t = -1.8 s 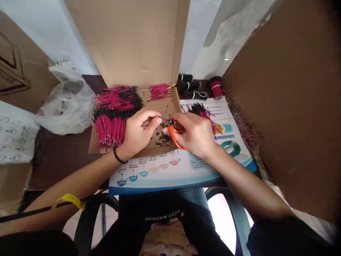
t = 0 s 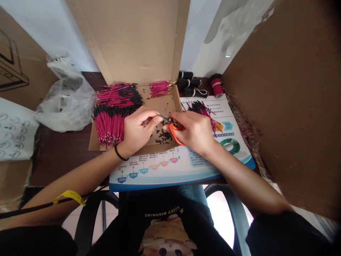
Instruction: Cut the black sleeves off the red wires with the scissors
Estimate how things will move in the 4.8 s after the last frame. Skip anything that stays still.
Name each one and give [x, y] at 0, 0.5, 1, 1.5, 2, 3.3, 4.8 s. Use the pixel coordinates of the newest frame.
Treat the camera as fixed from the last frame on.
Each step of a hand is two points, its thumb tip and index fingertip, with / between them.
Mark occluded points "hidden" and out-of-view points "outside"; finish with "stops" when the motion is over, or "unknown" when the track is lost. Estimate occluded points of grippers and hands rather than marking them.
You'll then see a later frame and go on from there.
orange-handled scissors: [172, 125] [179, 118] [180, 119] [178, 117] [178, 120] [176, 120] [203, 112]
red wire with black sleeve: [152, 118] [155, 119] [145, 125] [153, 116] [154, 116] [160, 124] [157, 123]
left hand: [163, 116]/[161, 118] [158, 110]/[159, 109] [151, 104]/[152, 107] [163, 116]/[165, 116] [160, 112]/[162, 112] [159, 109]/[160, 109] [156, 111]/[160, 124]
right hand: [165, 125]/[169, 119] [170, 117]/[174, 114] [165, 125]/[171, 116] [165, 124]/[171, 115] [170, 120]/[171, 114] [167, 122]/[166, 114] [204, 111]/[201, 106]

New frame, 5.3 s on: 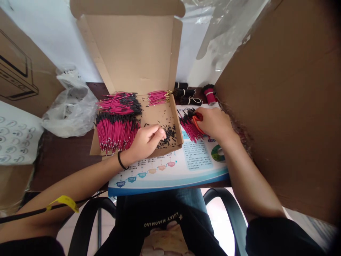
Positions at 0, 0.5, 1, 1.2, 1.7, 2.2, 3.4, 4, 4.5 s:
orange-handled scissors: [196, 119] [195, 117] [194, 117] [194, 118] [193, 117] [193, 118] [171, 132] [169, 132] [167, 130]
red wire with black sleeve: [159, 133] [141, 133] [141, 133] [141, 133] [141, 133] [141, 133] hidden hidden hidden
red wire with black sleeve: hidden hidden hidden hidden [136, 116] [143, 118] [154, 121] [154, 123] [151, 123]
left hand: [164, 129]/[164, 139] [145, 121]/[152, 119] unknown
right hand: [197, 118]/[197, 117] [192, 116]/[196, 115] [191, 115]/[195, 114] [191, 115]/[195, 114] [192, 115]/[195, 115] [192, 116]/[194, 115] [163, 131]/[172, 135] [162, 132]/[167, 132] [158, 132]/[164, 131]

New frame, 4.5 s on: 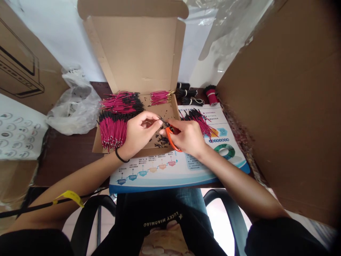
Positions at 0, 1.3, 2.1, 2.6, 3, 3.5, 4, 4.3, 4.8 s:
left hand: [160, 122]/[158, 121] [158, 122]/[159, 127] [157, 120]/[157, 121] [155, 122]/[159, 126] [159, 121]/[159, 125] [161, 121]/[158, 125] [157, 119]/[159, 128] [158, 122]/[158, 123] [157, 122]/[158, 127]
right hand: [160, 131]/[165, 131] [163, 136]/[162, 122] stops

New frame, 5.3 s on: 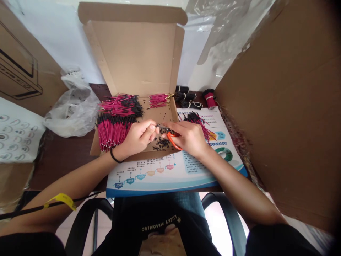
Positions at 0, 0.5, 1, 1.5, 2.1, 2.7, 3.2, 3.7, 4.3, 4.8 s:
orange-handled scissors: [169, 134] [177, 120] [169, 130] [173, 123] [173, 123] [169, 130] [171, 129] [176, 125] [174, 134] [173, 136]
red wire with black sleeve: [152, 129] [152, 127] [156, 130] [159, 132] [159, 137] [157, 131] [155, 130] [155, 129] [157, 130] [156, 132]
left hand: [156, 124]/[155, 135] [159, 123]/[159, 128] [161, 127]/[162, 134] [164, 133]/[157, 144] [163, 134]/[163, 140] [160, 130]/[160, 136] [159, 130]/[161, 136] stops
right hand: [164, 135]/[163, 124] [179, 125]/[177, 107] [175, 125]/[165, 124] [168, 130]/[163, 135] [190, 114]/[182, 119] [172, 128]/[166, 127] [181, 127]/[171, 119] [180, 126]/[172, 121] [176, 132]/[175, 130] [176, 132]/[172, 130]

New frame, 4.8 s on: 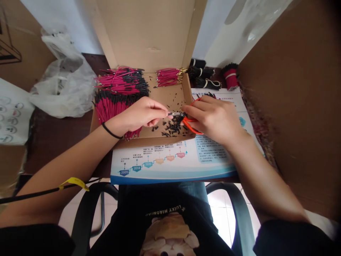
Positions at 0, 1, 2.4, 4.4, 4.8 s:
orange-handled scissors: [186, 119] [183, 120] [186, 110] [179, 119] [183, 118]
red wire with black sleeve: [166, 114] [165, 115] [163, 107] [152, 114] [152, 114]
left hand: [169, 116]/[171, 119] [169, 117]/[170, 122] [166, 110]/[163, 113] unknown
right hand: [190, 115]/[184, 113] [185, 117]/[180, 113] [183, 111]/[181, 102] [177, 119]/[170, 113] [179, 118]/[174, 110]

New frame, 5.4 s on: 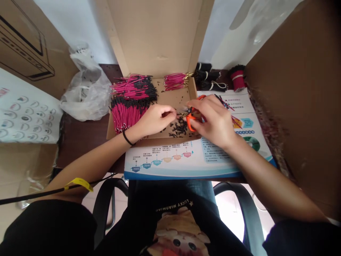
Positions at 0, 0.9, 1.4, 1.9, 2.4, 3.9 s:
right hand: [190, 115]/[184, 107] [193, 117]/[189, 114] [193, 117]/[189, 115] stops

